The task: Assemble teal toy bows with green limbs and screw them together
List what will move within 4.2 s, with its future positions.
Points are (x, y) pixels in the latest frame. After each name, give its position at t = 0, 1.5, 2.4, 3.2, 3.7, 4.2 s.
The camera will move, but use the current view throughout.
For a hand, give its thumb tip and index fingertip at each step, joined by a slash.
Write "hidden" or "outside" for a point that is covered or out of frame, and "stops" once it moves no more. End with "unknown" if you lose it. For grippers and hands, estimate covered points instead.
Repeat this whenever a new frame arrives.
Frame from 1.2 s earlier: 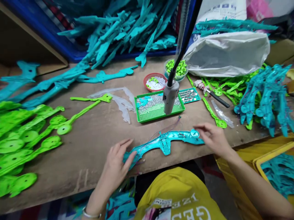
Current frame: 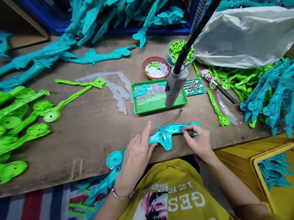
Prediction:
left hand: (156, 141)/(150, 123) (156, 144)/(143, 121) stops
right hand: (184, 131)/(181, 132) (201, 93)/(198, 92) (183, 128)/(179, 130) (191, 106)/(190, 105) (181, 127)/(178, 127) (178, 133)/(174, 127)

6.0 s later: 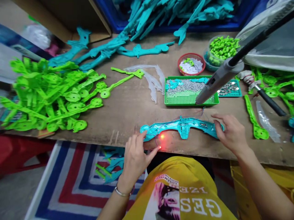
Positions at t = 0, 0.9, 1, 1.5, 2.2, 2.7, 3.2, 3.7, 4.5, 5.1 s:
teal toy bow half-shell: (184, 126) (173, 125) (173, 125) (176, 126) (180, 125) (180, 127) (183, 125) stops
thin red and blue LED wire: (177, 123) (167, 129) (167, 128) (168, 129) (167, 127) (167, 127) (155, 133) (154, 130) (164, 117) (169, 118)
left hand: (156, 145)/(146, 132) (202, 126)/(204, 123) (202, 127)/(204, 126) (203, 130)/(206, 129) (204, 137)/(205, 137) (142, 139)/(143, 135) (144, 140)/(143, 129) (151, 145)/(139, 123) (163, 122)/(163, 116) (172, 117)/(172, 114)
right hand: (215, 122)/(210, 118) (206, 128)/(214, 119) (207, 129)/(215, 118) (209, 130)/(215, 121) (206, 129)/(211, 123) (196, 121)/(194, 119) (163, 127)/(160, 128) (162, 125)/(160, 127) (170, 119)/(169, 116) (179, 128)/(167, 124)

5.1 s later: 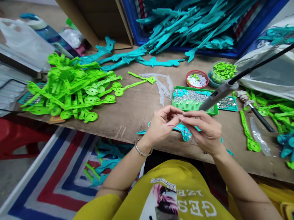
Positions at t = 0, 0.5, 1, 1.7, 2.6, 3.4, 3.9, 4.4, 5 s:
teal toy bow half-shell: (185, 131) (185, 131) (185, 131) (185, 131) (185, 131) (185, 131) (188, 126) (190, 129) (187, 130)
thin red and blue LED wire: (181, 116) (205, 136) (201, 137) (197, 137) (193, 135) (197, 132) (198, 130) (200, 133) (197, 133)
left hand: (183, 116)/(182, 114) (142, 115)/(141, 112) unknown

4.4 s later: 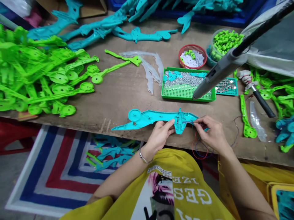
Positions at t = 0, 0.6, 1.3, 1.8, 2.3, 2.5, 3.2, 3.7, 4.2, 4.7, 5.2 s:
thin red and blue LED wire: (193, 123) (190, 124) (190, 125) (190, 124) (190, 125) (189, 126) (185, 125) (182, 124) (178, 124) stops
left hand: (178, 119)/(177, 124) (176, 122)/(176, 127) (175, 123)/(178, 127) (176, 125)/(179, 128) (177, 125)/(178, 130) (176, 125)/(179, 128) (174, 128)/(174, 126) (172, 123)/(172, 126) (166, 123)/(169, 123) (164, 125)/(166, 125) (165, 126)/(167, 125)
right hand: (196, 124)/(194, 125) (192, 124)/(191, 125) (191, 123)/(191, 126) (193, 122)/(192, 124) (194, 123)/(193, 125) (191, 124)/(190, 126) (188, 124)/(187, 126) (184, 126)/(181, 124) (183, 129)/(178, 126) (185, 123)/(182, 116) (184, 124)/(181, 118)

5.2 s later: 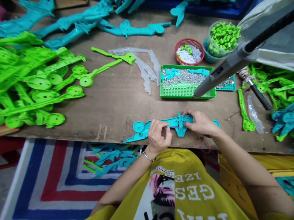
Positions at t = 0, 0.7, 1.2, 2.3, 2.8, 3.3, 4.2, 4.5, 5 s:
teal toy bow half-shell: (180, 124) (181, 123) (182, 124) (182, 123) (184, 123) (200, 121) stops
thin red and blue LED wire: (179, 126) (179, 126) (178, 125) (174, 124) (170, 124) (147, 115) (173, 111) stops
green bow limb with disc and hook: (46, 102) (46, 102) (46, 102) (46, 102) (46, 102) (46, 102) (46, 102) (45, 101) (98, 91)
left hand: (168, 128)/(170, 127) (169, 125)/(171, 126) (160, 125)/(161, 125) (124, 122)/(119, 122) (115, 122)/(111, 124) (134, 118)/(134, 118) (89, 110)/(98, 103) (56, 98)/(68, 93) (76, 77)/(80, 71)
right hand: (186, 124)/(182, 117) (186, 124)/(183, 117) (189, 120)/(184, 116) (195, 134)/(200, 141) (199, 124)/(196, 124) (177, 126)/(179, 109) (175, 113)/(174, 109) unknown

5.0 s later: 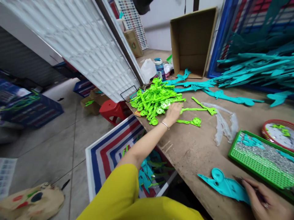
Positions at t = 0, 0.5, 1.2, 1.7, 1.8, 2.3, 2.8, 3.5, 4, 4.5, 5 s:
thin red and blue LED wire: (241, 180) (245, 180) (244, 181) (245, 182) (246, 183) (252, 191) (251, 190) (216, 173) (216, 171) (230, 177) (237, 183)
green bow limb with disc and hook: hidden (181, 115) (206, 157) (205, 158) (205, 159) (210, 167) stops
left hand: (181, 109)/(184, 107) (185, 116)/(185, 114) (217, 163)/(200, 139) (214, 165)/(209, 161) (215, 166)/(209, 163) (217, 176)/(211, 164) (223, 218)/(225, 178) (212, 174)/(210, 176) (213, 175)/(213, 175) (215, 175)/(215, 176) (216, 176)/(215, 177)
right hand: (245, 188)/(243, 181) (246, 183)/(241, 179) (245, 181)/(238, 179) (246, 183)/(241, 180) (247, 184)/(242, 182) (254, 193)/(247, 189) (255, 192)/(249, 188) (218, 176)/(217, 168) (219, 172)/(216, 169) (236, 182)/(250, 173) (252, 196)/(252, 197)

